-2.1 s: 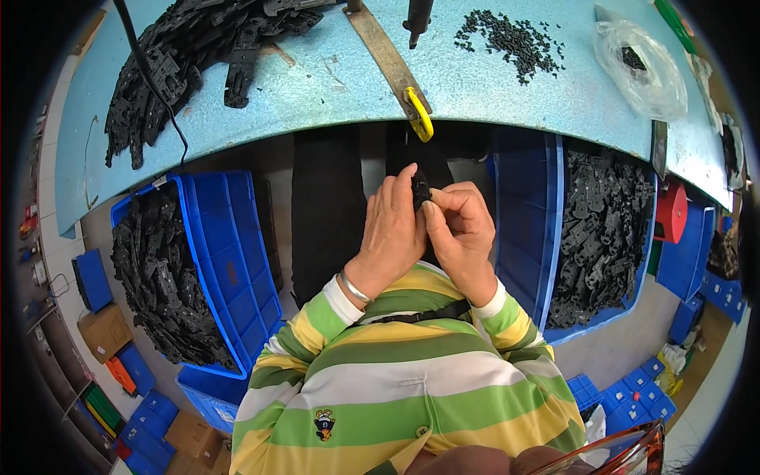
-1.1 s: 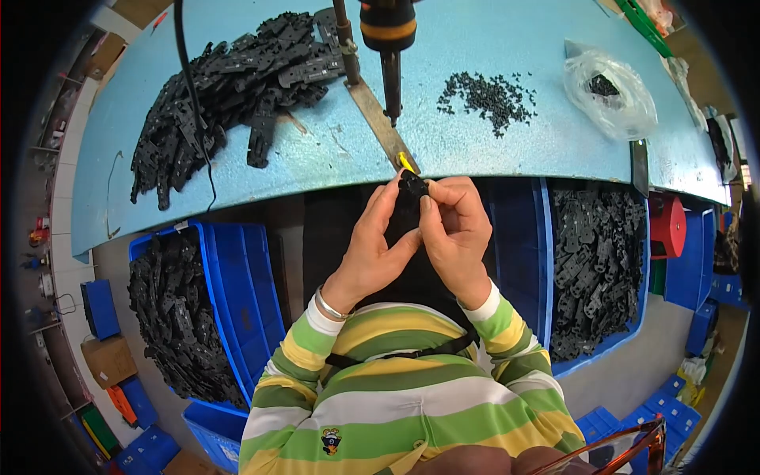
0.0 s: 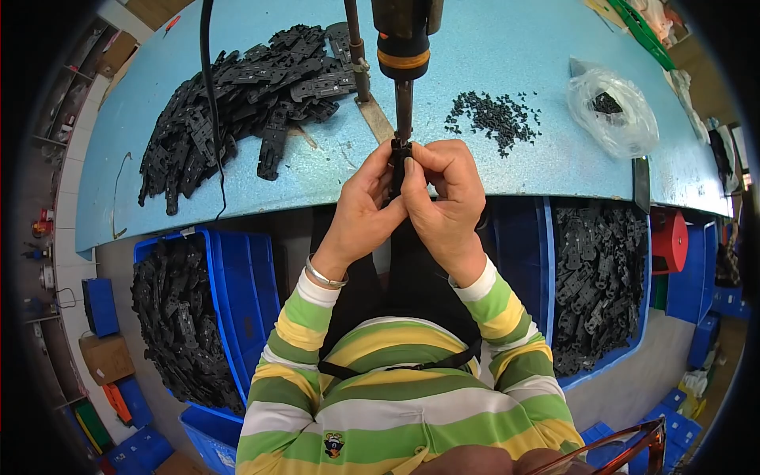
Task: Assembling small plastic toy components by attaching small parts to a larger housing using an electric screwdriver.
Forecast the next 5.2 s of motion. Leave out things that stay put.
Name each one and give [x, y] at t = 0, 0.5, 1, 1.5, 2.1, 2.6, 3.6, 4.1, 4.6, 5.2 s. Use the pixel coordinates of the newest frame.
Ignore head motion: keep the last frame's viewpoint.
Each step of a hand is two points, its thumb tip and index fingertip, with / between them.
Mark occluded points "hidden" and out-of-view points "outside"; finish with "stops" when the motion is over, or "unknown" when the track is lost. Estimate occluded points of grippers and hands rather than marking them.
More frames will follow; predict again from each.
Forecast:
black plastic toy housing: [399, 167] [400, 167] [399, 165] [398, 165] [401, 168] [401, 190] hidden hidden hidden hidden
left hand: [417, 192]/[402, 134] [417, 191]/[404, 131] [418, 190]/[405, 131] [420, 190]/[405, 132] [421, 195]/[404, 133] [417, 213]/[394, 162] [428, 286]/[433, 279] [432, 283]/[438, 275] [432, 286]/[438, 278] [435, 289]/[442, 281]
right hand: [407, 162]/[413, 151] [407, 161]/[413, 150] [406, 159]/[413, 150] [406, 158]/[413, 150] [409, 160]/[417, 153] [415, 188]/[421, 178] [534, 291]/[551, 286] stops

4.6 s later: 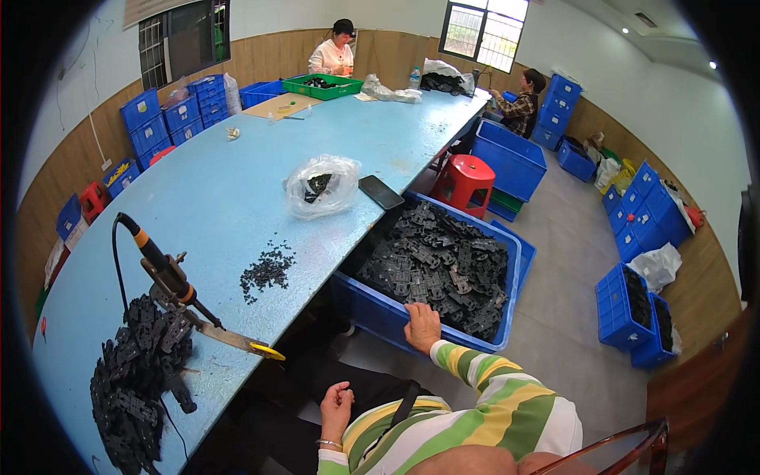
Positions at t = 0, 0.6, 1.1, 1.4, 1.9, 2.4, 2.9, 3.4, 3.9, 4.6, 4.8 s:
black plastic toy housing: [179, 391] [179, 391] [179, 391] [179, 391] [180, 392] [297, 383] [282, 406] [306, 409] [319, 408] stops
left hand: [350, 392]/[348, 385] [353, 391]/[351, 384] [336, 397]/[331, 390] [233, 424]/[224, 419] [195, 403]/[186, 398] [295, 408]/[299, 399] [274, 399]/[273, 386] [302, 395]/[304, 386] [320, 395]/[320, 388] stops
right hand: [410, 323]/[407, 306] [410, 323]/[408, 305] [416, 322]/[415, 302] [419, 318]/[415, 298] [420, 318]/[415, 300] [309, 357]/[295, 346] [306, 363]/[297, 357] [296, 289]/[290, 283] [281, 305]/[279, 303] [286, 301]/[287, 300] [286, 302]/[287, 301]

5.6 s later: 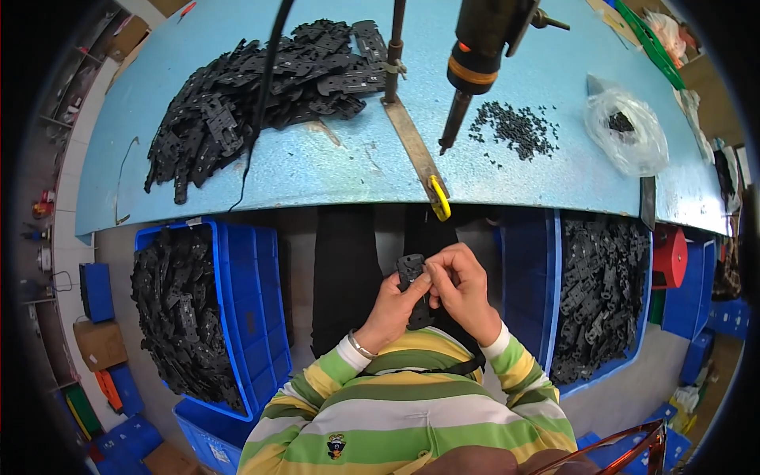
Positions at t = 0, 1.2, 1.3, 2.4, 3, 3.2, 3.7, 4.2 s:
black plastic toy housing: [414, 289] [412, 279] [412, 279] [422, 273] [424, 273] [424, 270] [434, 224] [431, 180]
tiny black plastic part: [426, 266] [421, 269] [421, 269] [431, 267] [445, 258] [444, 256] hidden hidden
left hand: [429, 272]/[436, 278] [428, 283]/[429, 280] [428, 283]/[429, 279] [413, 278]/[412, 254] [432, 293]/[423, 250] [432, 290]/[425, 247] [438, 246]/[430, 193] [445, 202]/[435, 148]
right hand: [431, 267]/[432, 269] [425, 275]/[433, 275] [423, 274]/[431, 274] [432, 271]/[434, 274] [442, 269]/[444, 261] [442, 267]/[444, 259] [449, 226]/[452, 214] [441, 178]/[448, 167]

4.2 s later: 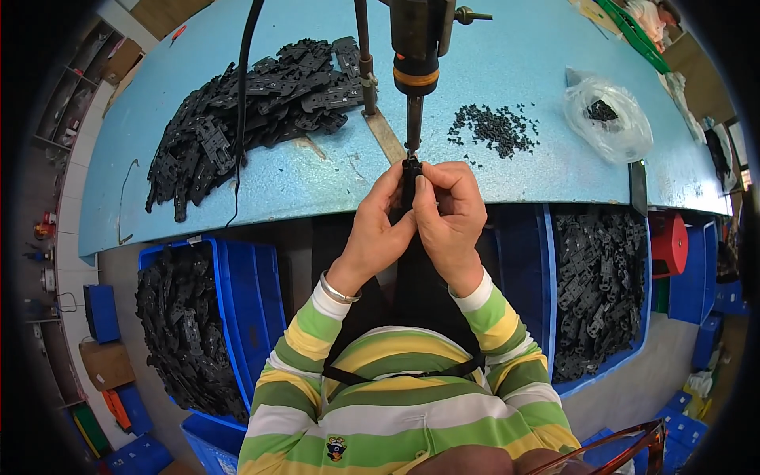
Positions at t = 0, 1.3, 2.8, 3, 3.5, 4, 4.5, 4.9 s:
black plastic toy housing: [410, 185] [406, 176] [409, 182] [406, 192] [599, 245] hidden hidden hidden
black plastic toy housing: hidden hidden hidden hidden hidden [300, 134] [288, 154] [285, 164]
left hand: [426, 206]/[413, 155] [423, 197]/[412, 148] [422, 204]/[409, 155] [421, 214]/[406, 166] [357, 164]/[348, 128] [294, 135]/[289, 123] [253, 151]/[234, 145] [300, 156]/[236, 141]
right hand: [418, 182]/[423, 171] [415, 173]/[418, 157] [416, 177]/[421, 164] [423, 189]/[429, 175] [609, 242]/[619, 233] [562, 257]/[562, 245] [530, 254]/[526, 246] [500, 265]/[494, 260]

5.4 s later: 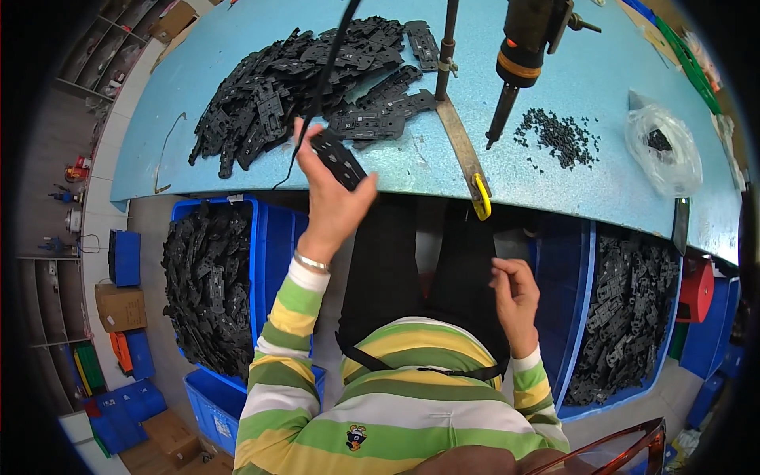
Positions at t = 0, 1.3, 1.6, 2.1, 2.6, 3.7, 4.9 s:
black plastic toy housing: [340, 160] [445, 252] [448, 237] [470, 241] [456, 225] [470, 249] [471, 273]
tiny black plastic part: [541, 171] [531, 167] [510, 203] [489, 235] [489, 238] [488, 251] [485, 262]
left hand: [374, 178]/[308, 124] [460, 267]/[469, 261] [469, 252]/[472, 237] [480, 237]/[477, 230] [479, 238]/[481, 236] [449, 257]/[464, 233] [475, 283]/[484, 260]
right hand: [499, 271]/[495, 261] [540, 173]/[543, 173] [519, 204]/[522, 205] [488, 244]/[491, 245] [490, 246]/[497, 248] [488, 257]/[497, 261] [486, 265]/[492, 272]

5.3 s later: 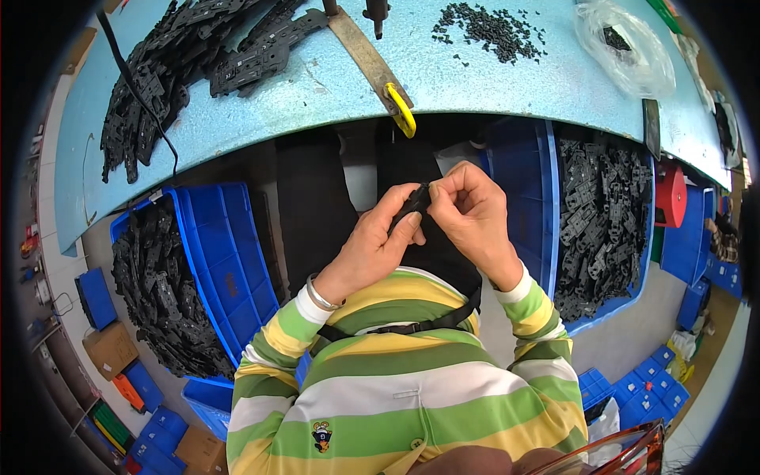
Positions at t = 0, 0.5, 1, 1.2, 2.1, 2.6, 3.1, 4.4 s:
black plastic toy housing: [414, 204] [419, 193] [417, 193] [416, 193] [399, 185] [399, 163] [392, 105] [380, 70]
left hand: [418, 221]/[425, 193] [407, 211]/[418, 179] [393, 212]/[413, 181] [391, 214]/[410, 180] [408, 208]/[396, 147] [406, 190]/[392, 128] [406, 140]/[387, 73] [394, 100]/[372, 39]
right hand: [430, 190]/[437, 195] [432, 186]/[440, 195] [430, 193]/[437, 202] [428, 197]/[434, 204] [420, 183]/[422, 173] [414, 164]/[419, 152] [408, 111]/[409, 96] unknown

